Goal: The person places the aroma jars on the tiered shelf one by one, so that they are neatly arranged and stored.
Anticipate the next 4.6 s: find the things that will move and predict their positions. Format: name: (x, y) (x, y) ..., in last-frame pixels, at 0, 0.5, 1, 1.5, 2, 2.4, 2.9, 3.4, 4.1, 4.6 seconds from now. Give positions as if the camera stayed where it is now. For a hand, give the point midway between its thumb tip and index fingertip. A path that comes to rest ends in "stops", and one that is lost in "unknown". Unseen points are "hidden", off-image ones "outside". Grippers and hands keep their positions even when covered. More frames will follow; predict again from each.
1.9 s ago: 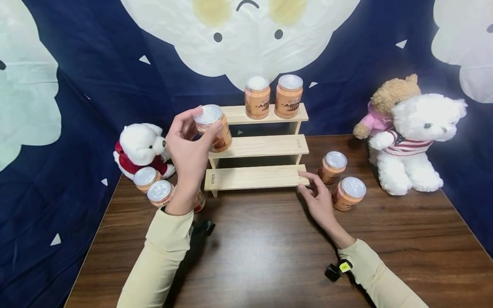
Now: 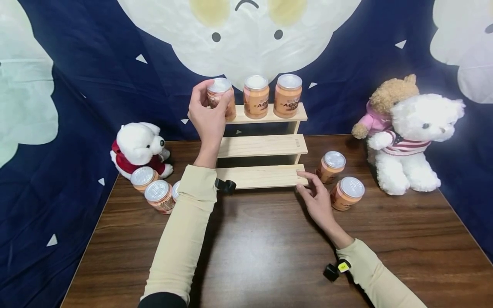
left hand: (216, 84) (216, 82) (215, 82) (215, 82) (209, 81) (204, 86) (210, 100) (221, 124) (203, 152) (166, 165)

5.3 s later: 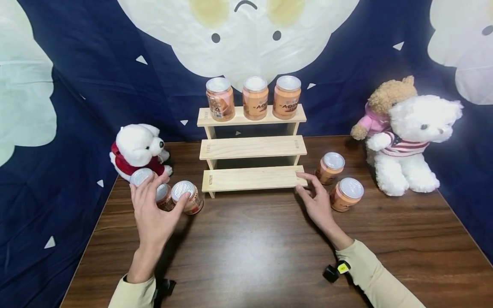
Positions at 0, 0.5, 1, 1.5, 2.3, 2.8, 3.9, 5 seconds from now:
orange aroma jar with silver lid: (188, 198) (188, 198) (185, 200) (185, 201) (199, 190) (228, 175) (263, 151) (274, 142)
left hand: (170, 185) (176, 189) (179, 191) (181, 191) (193, 177) (224, 162) (259, 135) (271, 128)

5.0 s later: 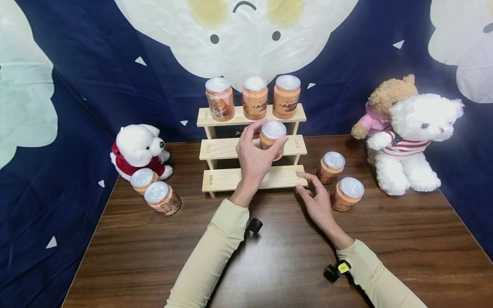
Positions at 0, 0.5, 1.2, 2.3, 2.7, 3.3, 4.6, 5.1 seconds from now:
orange aroma jar with silver lid: (273, 141) (279, 135) (285, 131) stops
left hand: (271, 128) (275, 125) (280, 121) (271, 140) (269, 148) (249, 164) (161, 183) (151, 187)

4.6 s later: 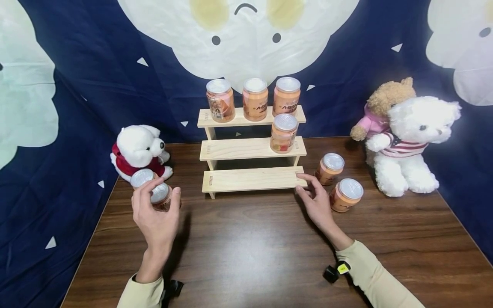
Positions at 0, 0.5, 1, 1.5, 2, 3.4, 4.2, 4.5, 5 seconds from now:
orange aroma jar with silver lid: (162, 198) (162, 199) (163, 199) (167, 202) (170, 202) (184, 184) (219, 165) (231, 155) (245, 149)
left hand: (161, 184) (151, 187) (151, 193) (154, 196) (158, 197) (173, 175) (212, 154) (224, 144) (239, 136)

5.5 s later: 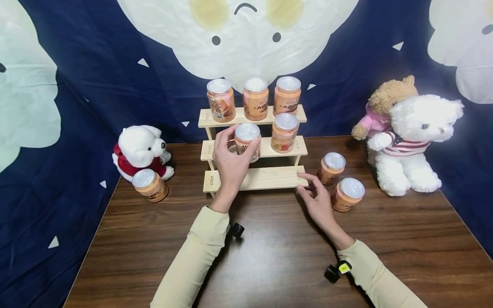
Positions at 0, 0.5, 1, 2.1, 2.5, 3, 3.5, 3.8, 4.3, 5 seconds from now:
orange aroma jar with silver lid: (248, 143) (252, 137) (256, 134) stops
left hand: (243, 132) (246, 126) (250, 123) (245, 136) (240, 149) (230, 155) (197, 165) (178, 171) (153, 176) (134, 179)

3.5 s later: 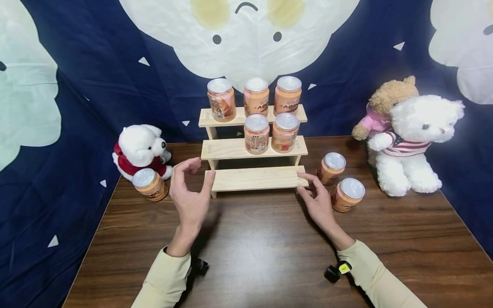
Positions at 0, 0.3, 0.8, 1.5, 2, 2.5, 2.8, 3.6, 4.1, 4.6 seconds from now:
orange aroma jar with silver lid: (150, 185) (150, 185) (150, 185) (150, 185) (150, 185) (150, 186) (152, 186) (167, 181) (184, 171) (207, 160)
left hand: (198, 165) (178, 170) (153, 175) (134, 178) (136, 179) (137, 179) (138, 179) (153, 174) (172, 161) (198, 150)

